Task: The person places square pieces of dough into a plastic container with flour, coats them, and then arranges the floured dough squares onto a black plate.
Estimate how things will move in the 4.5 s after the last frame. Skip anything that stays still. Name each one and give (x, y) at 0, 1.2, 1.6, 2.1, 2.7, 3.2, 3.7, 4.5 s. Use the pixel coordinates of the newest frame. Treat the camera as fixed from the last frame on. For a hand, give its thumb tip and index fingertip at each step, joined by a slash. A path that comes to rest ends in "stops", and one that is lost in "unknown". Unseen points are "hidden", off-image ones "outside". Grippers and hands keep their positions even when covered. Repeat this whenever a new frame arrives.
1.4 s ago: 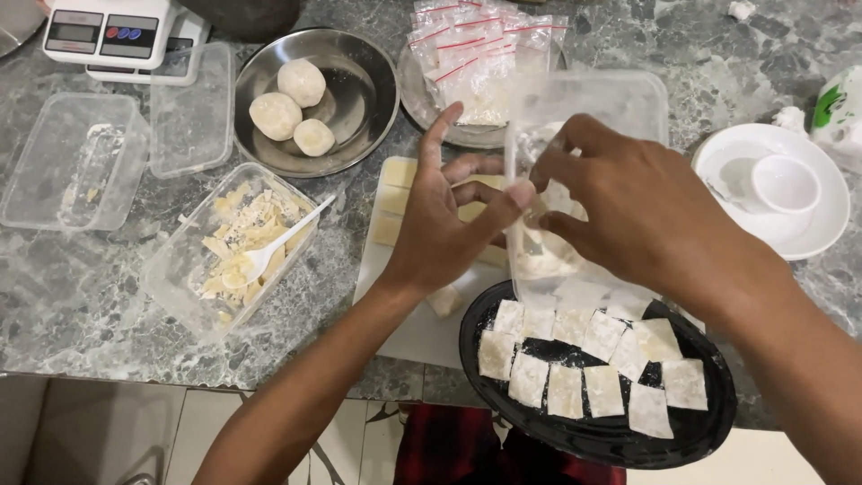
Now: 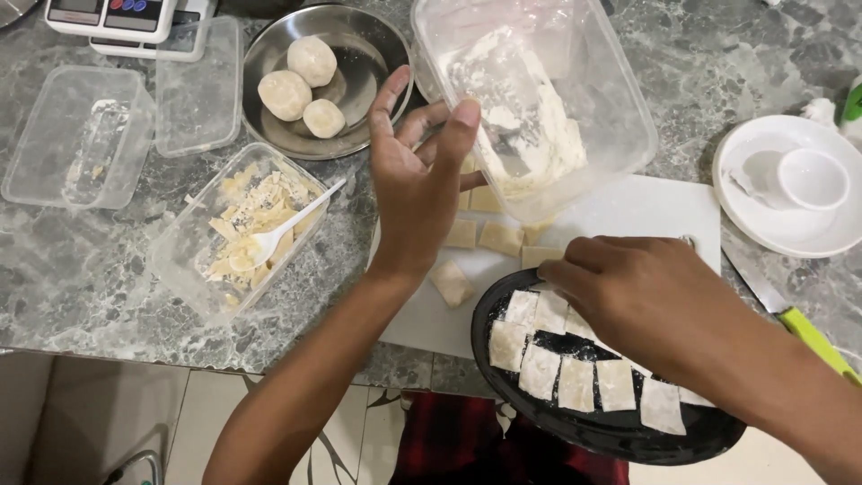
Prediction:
clear plastic container with flour: (533, 97) (517, 83) (549, 101) (581, 158) (603, 172) (588, 167) (597, 163) (610, 177)
dough square: hidden hidden (688, 73) (569, 216) (560, 216) (596, 147) (546, 235) (578, 160)
left hand: (467, 116)/(407, 70) (458, 115)/(386, 65) (492, 133)/(426, 71) (525, 158)/(454, 85) (545, 188)/(474, 96) (533, 170)/(458, 92) (541, 178)/(462, 95) (551, 185)/(474, 103)
right hand: (563, 290)/(558, 280) (554, 201)/(538, 149) (709, 64)/(728, 48) (621, 175)/(595, 167) (594, 217)/(580, 207) (618, 134)/(626, 149) (551, 238)/(535, 225) (586, 160)/(597, 150)

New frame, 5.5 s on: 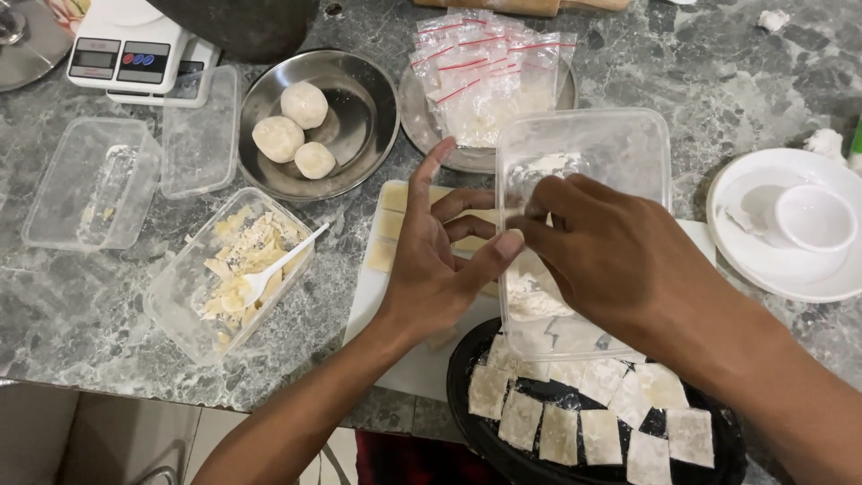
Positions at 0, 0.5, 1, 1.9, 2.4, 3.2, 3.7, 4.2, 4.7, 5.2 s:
clear plastic container with flour: (586, 232) (579, 222) (572, 212) (578, 223) (579, 218) (577, 221) (578, 222) (518, 162) (503, 157) (480, 147)
dough square: (528, 236) (531, 223) (519, 285) (541, 230) (531, 256) (532, 222) (555, 228) (606, 189) (483, 345) (474, 355)
left hand: (512, 234)/(449, 140) (506, 228)/(442, 136) (501, 229)/(435, 137) (508, 231)/(440, 140) (508, 230)/(438, 141) (511, 233)/(439, 140) (512, 232)/(442, 142) (456, 189)/(390, 124) (437, 177)/(376, 117) (399, 165)/(337, 115)
right hand: (528, 246)/(542, 244) (550, 230)/(545, 222) (526, 288)/(514, 276) (548, 201)/(563, 215) (555, 272)/(529, 248) (548, 227)/(548, 227) (562, 213)/(561, 240) (612, 178)/(604, 159) (536, 337)/(490, 354) (564, 329)/(524, 310)

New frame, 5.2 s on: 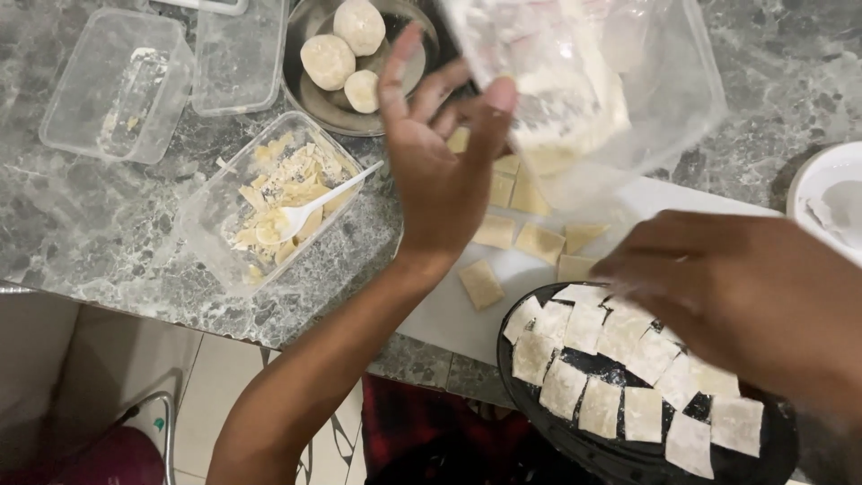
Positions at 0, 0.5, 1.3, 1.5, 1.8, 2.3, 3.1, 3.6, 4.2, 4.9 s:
clear plastic container with flour: (586, 88) (575, 75) (579, 77) (587, 85) (593, 89) (606, 86) (661, 158) (663, 152) (675, 165) (679, 174)
dough square: hidden hidden hidden hidden hidden hidden (642, 162) (621, 205) (587, 245) (610, 191)
left hand: (500, 94)/(416, 33) (505, 97)/(419, 37) (510, 101)/(422, 39) (520, 106)/(431, 42) (525, 108)/(440, 40) (538, 116)/(452, 37) (595, 166)/(520, 65) (596, 162)/(513, 62) (602, 173)/(521, 62) (603, 176)/(525, 65)
right hand: (627, 302)/(587, 278) (587, 251)/(572, 228) (607, 198)/(599, 176) (584, 195)/(579, 178) (593, 192)/(593, 182) (623, 182)/(627, 186) (651, 138)/(651, 146) (639, 211)/(639, 200) (597, 250)/(598, 252) (624, 195)/(627, 187)

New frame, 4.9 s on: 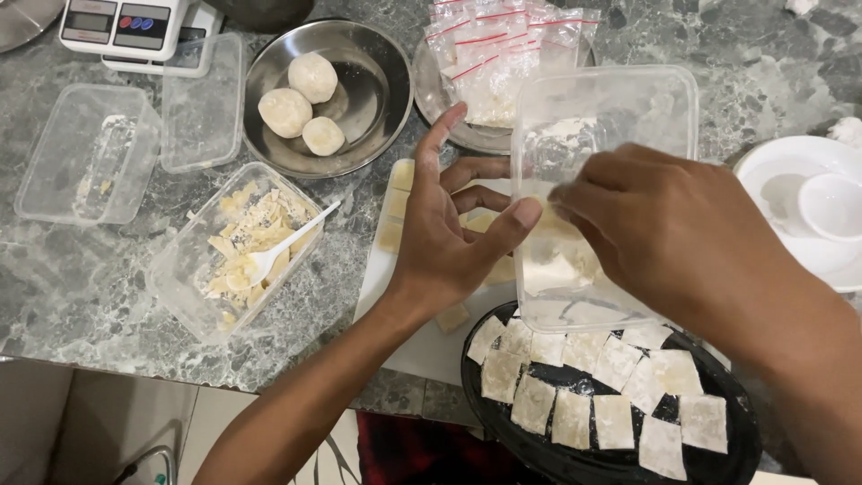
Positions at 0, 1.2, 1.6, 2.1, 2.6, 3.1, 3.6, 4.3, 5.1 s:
clear plastic container with flour: (602, 195) (609, 216) (607, 216) (595, 190) (604, 205) (612, 216) (609, 213) (609, 214) (594, 190)
dough square: (552, 213) (557, 250) (553, 256) (561, 244) (554, 233) (563, 228) (575, 227) (565, 208) (586, 212)
left hand: (528, 206)/(458, 106) (542, 217)/(465, 112) (541, 214)/(463, 111) (517, 191)/(448, 114) (535, 208)/(456, 111) (545, 219)/(463, 114) (535, 210)/(462, 114) (536, 210)/(461, 113) (523, 192)/(442, 108)
right hand: (565, 215)/(567, 208) (550, 242)/(544, 240) (552, 259)/(554, 237) (569, 251)/(551, 231) (562, 241)/(554, 215) (566, 239)/(560, 202) (588, 223)/(563, 194) (579, 230)/(566, 185) (600, 215)/(582, 209)

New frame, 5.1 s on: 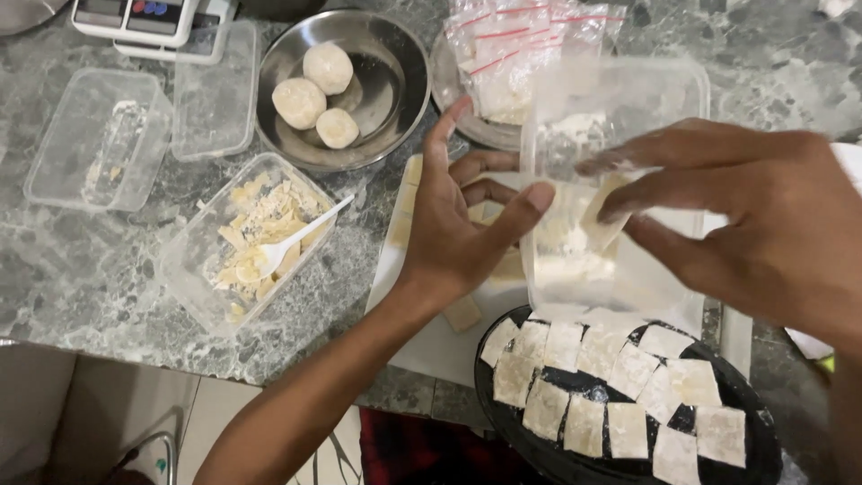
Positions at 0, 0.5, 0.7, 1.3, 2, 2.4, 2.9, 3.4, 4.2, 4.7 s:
clear plastic container with flour: (614, 189) (572, 165) (573, 168) (572, 175) (516, 124) (514, 117) (527, 116) (577, 141) (610, 185) (621, 199)
dough square: (605, 212) (611, 272) (629, 315) (609, 397) (578, 388) stops
dough square: hidden hidden hidden hidden (501, 239) (503, 242) (543, 219) (620, 176) (565, 235) (565, 225)
left hand: (542, 189)/(458, 100) (496, 154)/(421, 88) (498, 154)/(427, 89) (502, 160)/(438, 88) (406, 113)/(342, 61) (421, 118)/(349, 58) (441, 133)/(365, 61) (505, 169)/(432, 80) (536, 190)/(463, 96) (544, 199)/(470, 102)
right hand: (619, 214)/(601, 208) (640, 286)/(622, 254) (652, 334)/(633, 302) (634, 405)/(615, 390) (597, 257)/(586, 236) (501, 246)/(495, 218) (592, 199)/(596, 191) (608, 137)/(617, 149) (571, 178)/(554, 149) (556, 217)/(554, 203)

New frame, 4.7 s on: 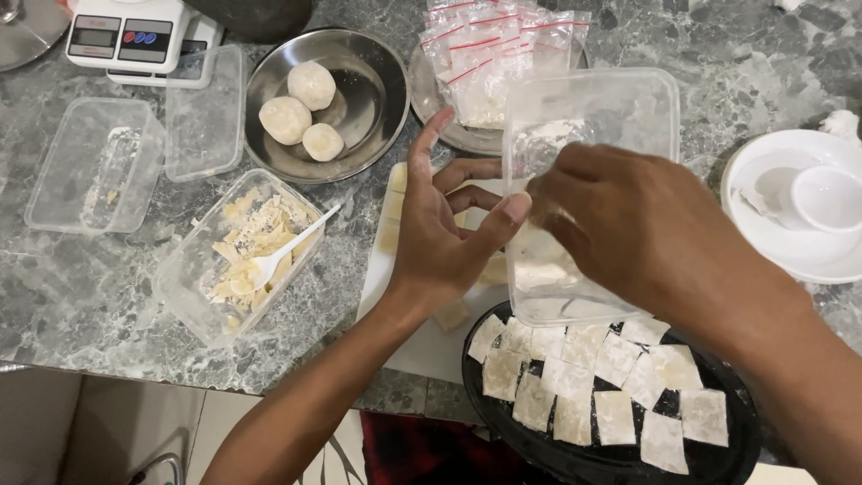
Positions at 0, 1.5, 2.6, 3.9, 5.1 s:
clear plastic container with flour: (591, 194) (580, 182) (602, 205) (565, 194) (578, 200)
dough square: (541, 222) (550, 232) (552, 232) (568, 210) (578, 218)
left hand: (518, 198)/(446, 111) (506, 186)/(439, 113) (524, 204)/(453, 111) (492, 177)/(421, 107) (518, 190)/(438, 107)
right hand: (534, 215)/(531, 202) (547, 244)/(532, 227) (556, 250)/(538, 206) (555, 175)/(557, 159) (628, 216)/(629, 250)

